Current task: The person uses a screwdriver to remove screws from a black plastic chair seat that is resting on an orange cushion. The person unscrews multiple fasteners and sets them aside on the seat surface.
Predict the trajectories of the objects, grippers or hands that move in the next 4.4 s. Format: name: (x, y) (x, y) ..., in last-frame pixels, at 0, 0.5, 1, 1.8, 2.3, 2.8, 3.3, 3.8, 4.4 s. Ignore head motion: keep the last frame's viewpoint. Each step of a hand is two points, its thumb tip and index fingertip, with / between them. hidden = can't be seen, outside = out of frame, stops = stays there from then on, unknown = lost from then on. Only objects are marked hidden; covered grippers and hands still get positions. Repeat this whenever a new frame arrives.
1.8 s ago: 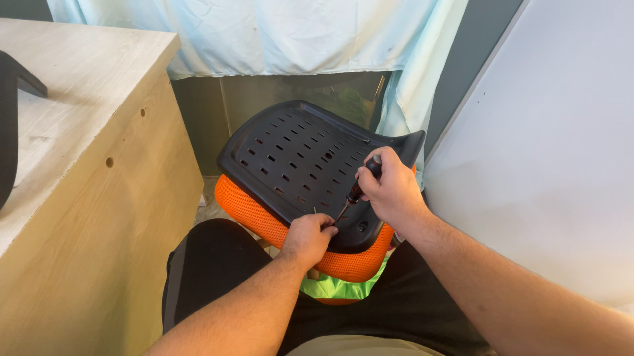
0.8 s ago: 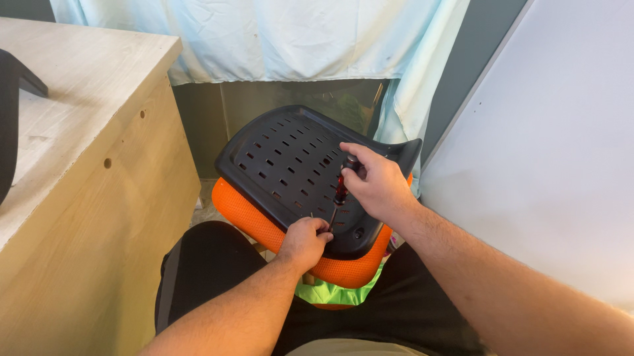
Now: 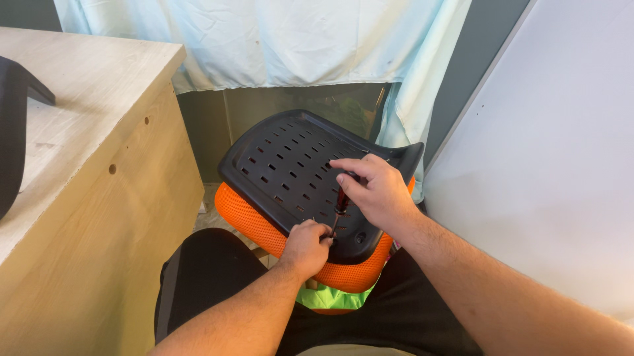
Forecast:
right hand: (344, 181)/(339, 165) (353, 170)/(336, 153) (347, 182)/(341, 165) (351, 175)/(340, 155) (354, 173)/(342, 154) (346, 178)/(342, 158) (344, 180)/(336, 161) (345, 179)/(340, 157) (345, 184)/(337, 162)

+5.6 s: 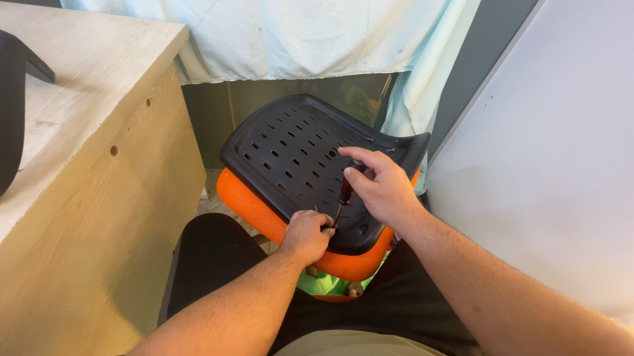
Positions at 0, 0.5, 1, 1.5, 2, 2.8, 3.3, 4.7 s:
right hand: (349, 175)/(345, 154) (349, 174)/(344, 153) (345, 172)/(336, 153) (351, 165)/(347, 144) (362, 166)/(348, 144) (344, 174)/(337, 154) (347, 175)/(340, 154) (349, 165)/(341, 141)

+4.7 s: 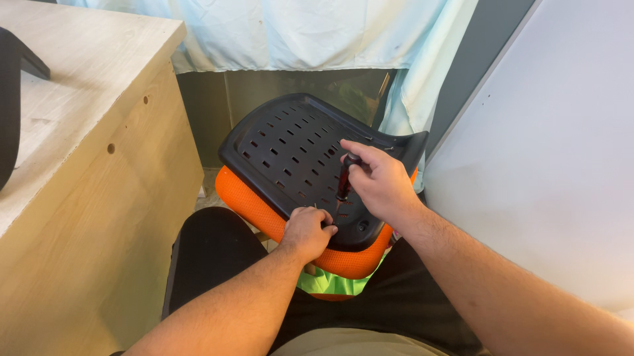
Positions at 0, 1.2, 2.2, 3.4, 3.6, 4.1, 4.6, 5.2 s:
left hand: (337, 231)/(330, 223) (337, 231)/(333, 222) (332, 232)/(329, 223) (333, 231)/(329, 226) (332, 230)/(332, 223) (351, 203)/(350, 196) (355, 199)/(349, 188) (351, 193)/(353, 188)
right hand: (350, 165)/(342, 140) (354, 170)/(348, 147) (353, 164)/(339, 138) (349, 168)/(341, 145) (354, 168)/(340, 146) (367, 164)/(349, 161) (358, 167)/(351, 163) (370, 163)/(354, 161)

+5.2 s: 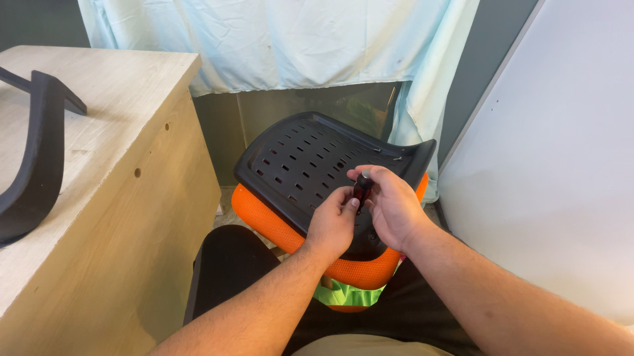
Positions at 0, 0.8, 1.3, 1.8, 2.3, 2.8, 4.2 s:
left hand: (358, 201)/(361, 196) (361, 195)/(361, 188) (361, 195)/(360, 189) (360, 192)/(358, 183) (347, 251)/(343, 233) (345, 246)/(341, 225) (341, 248)/(342, 222)
right hand: (375, 171)/(360, 171) (371, 172)/(359, 171) (366, 169)/(358, 170) (359, 174)/(358, 171) (366, 182)/(359, 155) (362, 185)/(350, 156) (361, 190)/(345, 162)

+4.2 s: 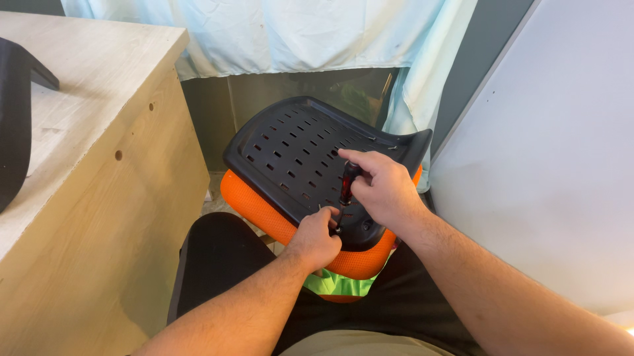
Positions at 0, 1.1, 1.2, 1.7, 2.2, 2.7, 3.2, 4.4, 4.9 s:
left hand: (335, 239)/(336, 213) (336, 251)/(335, 211) (334, 251)/(336, 210) (339, 252)/(342, 212) (338, 251)/(338, 211) (342, 252)/(341, 209) (340, 252)/(337, 212) (352, 194)/(353, 187) (355, 194)/(351, 183)
right hand: (357, 181)/(341, 152) (355, 182)/(345, 153) (353, 185)/(348, 157) (356, 176)/(343, 149) (355, 177)/(352, 151) (357, 167)/(346, 152) (353, 169)/(345, 154) (369, 166)/(354, 162) (364, 167)/(351, 164)

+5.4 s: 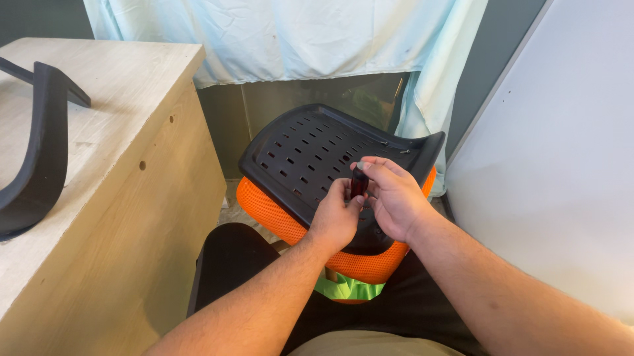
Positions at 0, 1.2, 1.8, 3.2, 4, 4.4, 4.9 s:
right hand: (369, 166)/(364, 164) (367, 168)/(360, 163) (370, 171)/(364, 163) (409, 157)/(409, 172) (361, 168)/(364, 162) (368, 170)/(359, 157) (351, 176)/(353, 166)

